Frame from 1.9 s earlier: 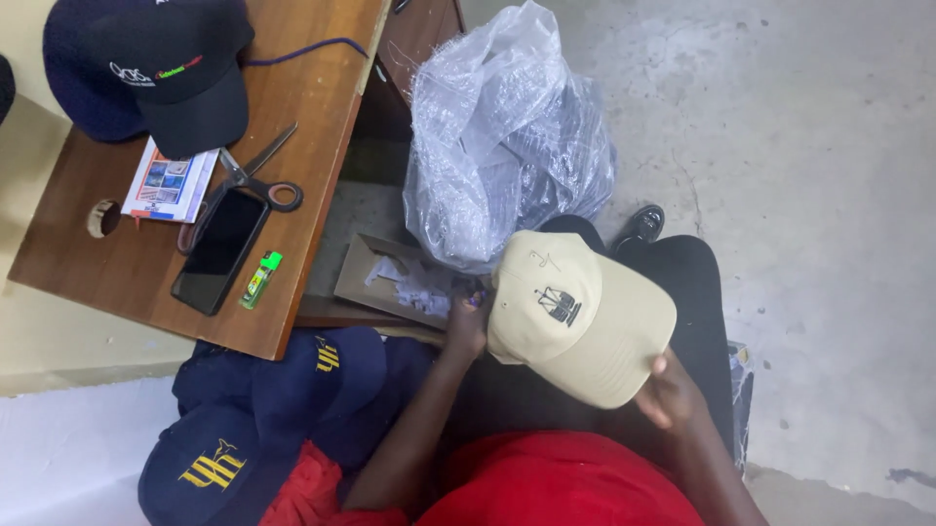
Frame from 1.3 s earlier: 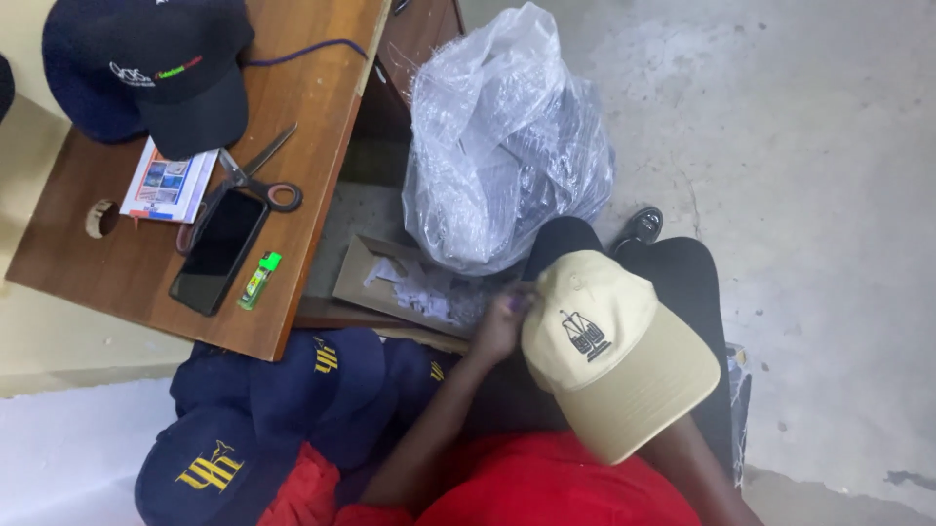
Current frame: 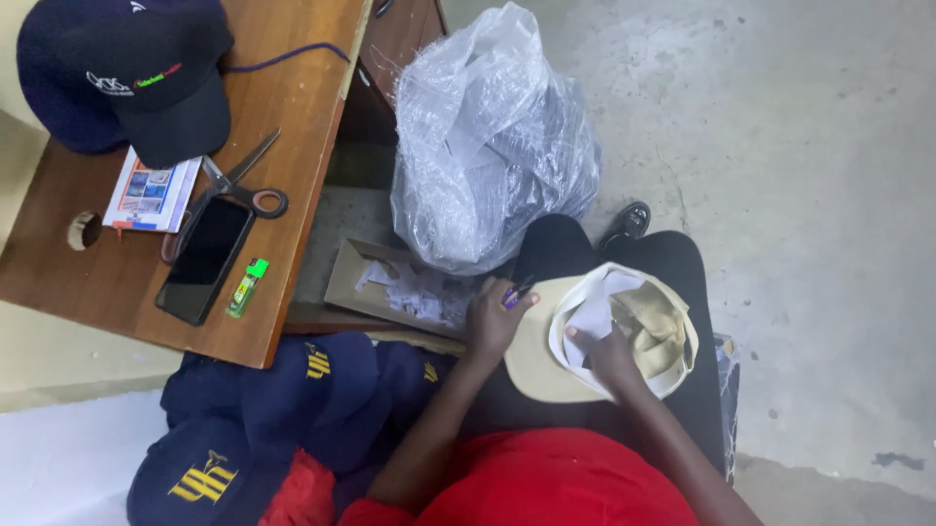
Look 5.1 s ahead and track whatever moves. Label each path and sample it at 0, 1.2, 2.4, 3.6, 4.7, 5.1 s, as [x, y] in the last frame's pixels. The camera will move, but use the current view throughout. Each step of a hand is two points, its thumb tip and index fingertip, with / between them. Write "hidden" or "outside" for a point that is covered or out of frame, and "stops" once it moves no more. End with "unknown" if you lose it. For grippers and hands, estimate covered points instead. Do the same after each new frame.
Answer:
beige baseball cap: [603, 336] [600, 331] [597, 325] [566, 315] stops
purple thread snips: [516, 294] [547, 311] [518, 306] [562, 291] [574, 300] [569, 289]
white backing sheet: [594, 310] [584, 297] [569, 303] [523, 286] [521, 276] [520, 285]
left hand: [530, 301]/[517, 294] [554, 312]/[555, 313] [536, 299]/[535, 314] [552, 300]/[556, 296] [552, 314]/[567, 298] [555, 296]/[555, 296]
right hand: [569, 327]/[582, 322] [566, 318]/[574, 318] [574, 314]/[592, 298] [561, 289]/[565, 273] [565, 273]/[562, 262] [568, 277]/[569, 267]

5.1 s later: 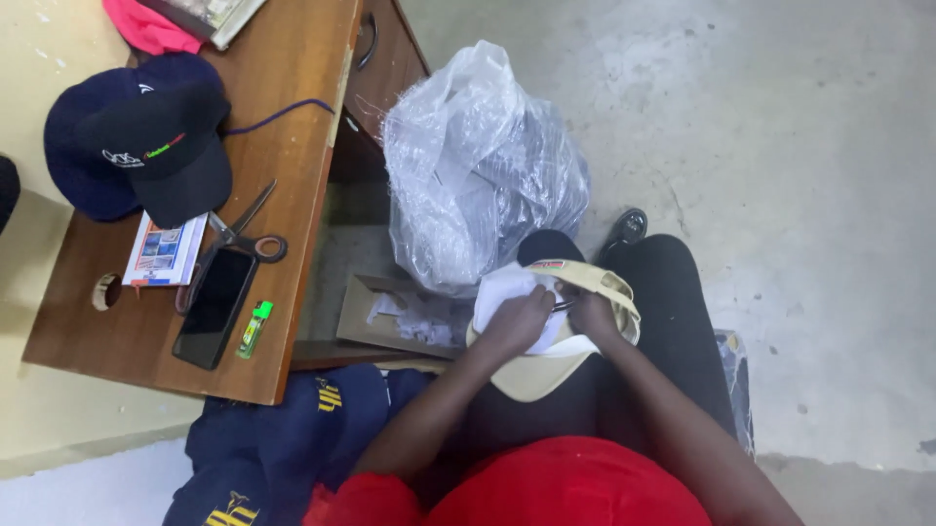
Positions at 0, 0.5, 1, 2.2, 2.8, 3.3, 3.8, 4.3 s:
purple thread snips: [560, 304] [556, 310] [551, 317] [536, 320] [528, 339] [510, 339] [516, 365] [521, 340]
white backing sheet: [515, 304] [520, 310] [516, 306] [517, 309] [513, 318] [509, 325] [515, 328] [519, 328]
left hand: [547, 311]/[548, 311] [536, 353]/[538, 340] [532, 313]/[543, 311] [532, 311]/[535, 307] [512, 338]/[529, 335] [519, 355]/[506, 342] [529, 374]/[526, 360] [513, 348]/[513, 346]
right hand: [562, 293]/[562, 283] [555, 283]/[551, 273] [559, 282]/[563, 286] [554, 281]/[552, 278] [540, 301]/[552, 294] [551, 323]/[536, 302] [538, 300]/[553, 299] [544, 295]/[551, 290]

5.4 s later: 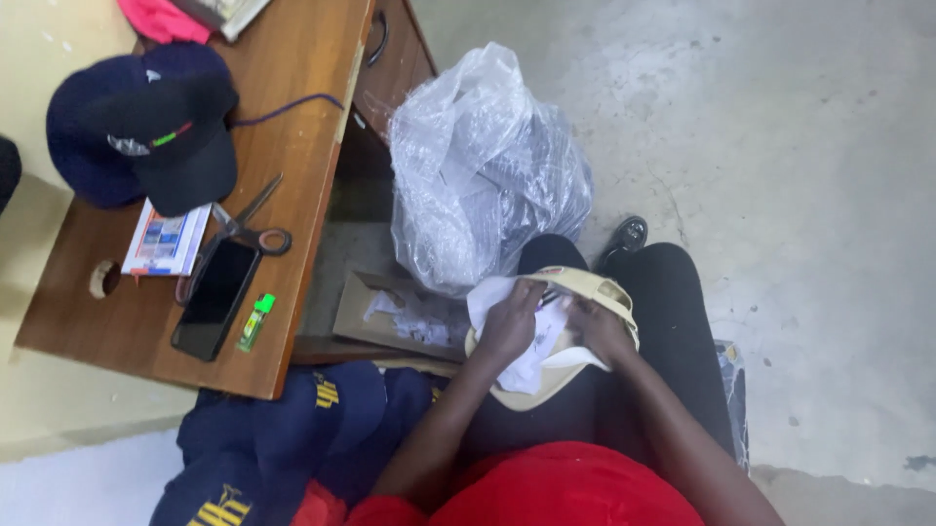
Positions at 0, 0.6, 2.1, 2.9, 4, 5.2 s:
purple thread snips: [546, 297] [550, 345] [527, 346] [507, 352] [520, 314] [521, 341]
left hand: [531, 314]/[547, 294] [527, 353]/[547, 340] [531, 355]/[522, 343] [512, 360]/[511, 352] [533, 321]/[527, 318] [525, 343]/[527, 336]
right hand: [562, 311]/[563, 308] [562, 300]/[567, 312] [546, 304]/[561, 308] [550, 303]/[559, 295] [536, 333]/[547, 298] [534, 329]/[521, 295]

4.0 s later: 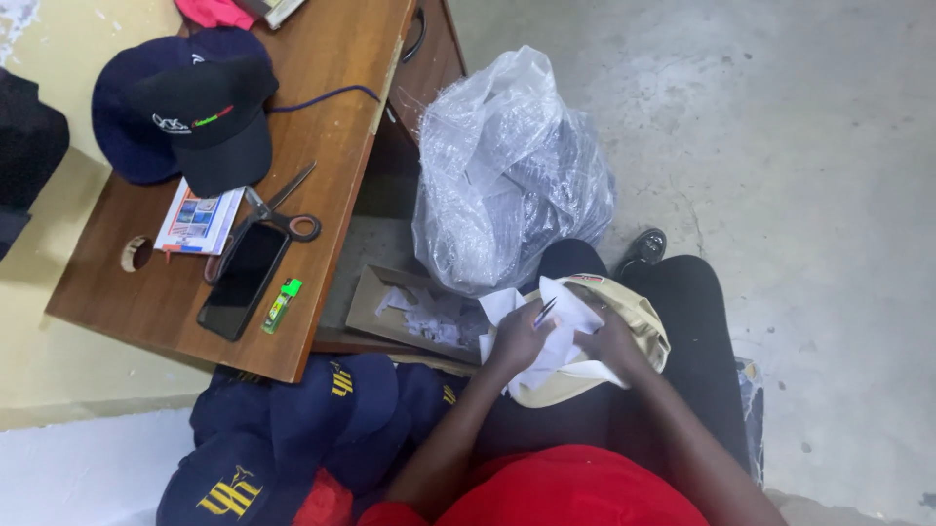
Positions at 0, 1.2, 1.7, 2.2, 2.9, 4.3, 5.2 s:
purple thread snips: [543, 313] [542, 339] [547, 339] [551, 339] [560, 343] hidden hidden
white backing sheet: [538, 327] [521, 329] [522, 326] [496, 334] [505, 325] [429, 308] [432, 314]
left hand: [555, 320]/[548, 316] [546, 341]/[549, 334] [552, 345]/[557, 343] [555, 347]/[557, 336] [551, 345]/[559, 337] [421, 281]/[419, 286] [446, 339]/[444, 334]
right hand: [559, 331]/[572, 298] [557, 328]/[546, 293] [565, 311]/[567, 316] [630, 303]/[620, 306] [576, 333]/[573, 328] [565, 344]/[576, 330] [574, 307]/[571, 321]

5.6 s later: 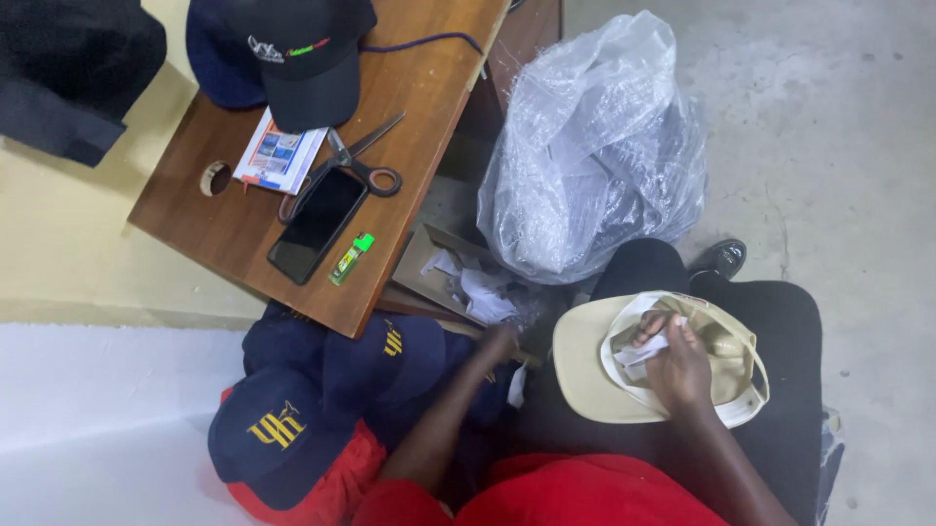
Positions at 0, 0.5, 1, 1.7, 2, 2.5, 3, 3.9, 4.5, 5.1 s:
beige baseball cap: [658, 358] [654, 360] [652, 356] [654, 356] [698, 345] [646, 362] [644, 359] [632, 354] stops
purple thread snips: hidden hidden hidden hidden [610, 350] [597, 299] [628, 305] [624, 303] [630, 309] [625, 318]
small white backing scrap: [516, 386] [510, 352] hidden hidden hidden hidden hidden hidden hidden hidden
left hand: [518, 349]/[516, 345] [506, 336]/[503, 326] [576, 317]/[577, 300] [539, 297]/[541, 300] [641, 352]/[622, 335] [603, 316]/[599, 290] [622, 317]/[621, 313] [627, 313]/[624, 313] [617, 321]/[616, 314] [623, 324]/[608, 318]
right hand: [675, 315]/[650, 329] [664, 316]/[640, 337] [660, 323]/[622, 309] [629, 367]/[627, 356] [651, 345]/[672, 333] [638, 341]/[650, 321] [633, 344]/[665, 307] [637, 311]/[650, 319] [639, 330]/[646, 329] [631, 320]/[649, 332]

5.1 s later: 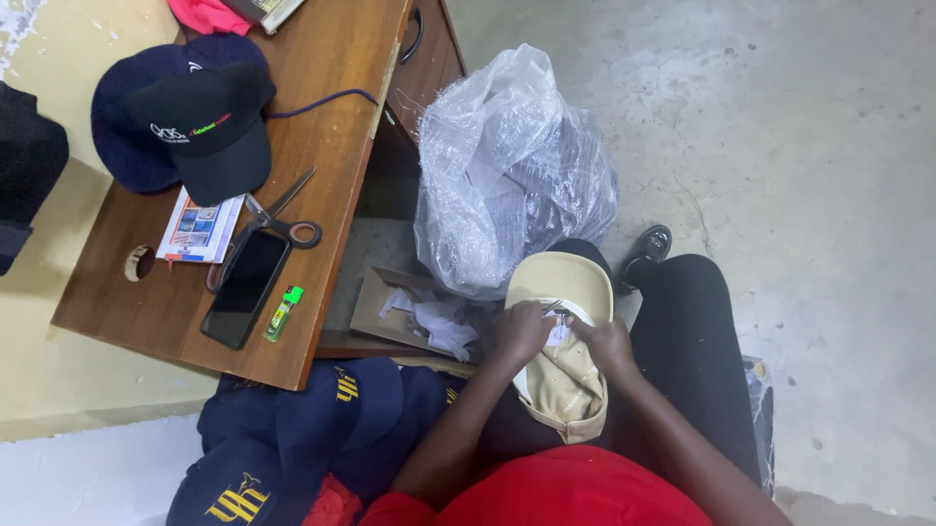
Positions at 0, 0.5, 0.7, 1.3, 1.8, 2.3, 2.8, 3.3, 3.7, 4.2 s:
purple thread snips: [556, 313] [553, 315] [552, 316] [548, 319] hidden hidden hidden hidden [536, 318] hidden
left hand: [554, 318]/[541, 316] [560, 313]/[557, 313] [563, 315]/[561, 314] [560, 323]/[551, 326] [570, 346]/[560, 340] [562, 354]/[565, 351] [536, 323]/[541, 311] [541, 321]/[541, 316] [543, 324]/[539, 321] [552, 330]/[546, 324]
right hand: [557, 312]/[578, 320] [559, 310]/[582, 315] [560, 308]/[576, 313] [571, 317]/[581, 324] [574, 317]/[581, 321] [575, 319]/[582, 327] [572, 320]/[583, 326] [571, 320]/[582, 323] [571, 322]/[581, 327] [560, 318]/[572, 326]

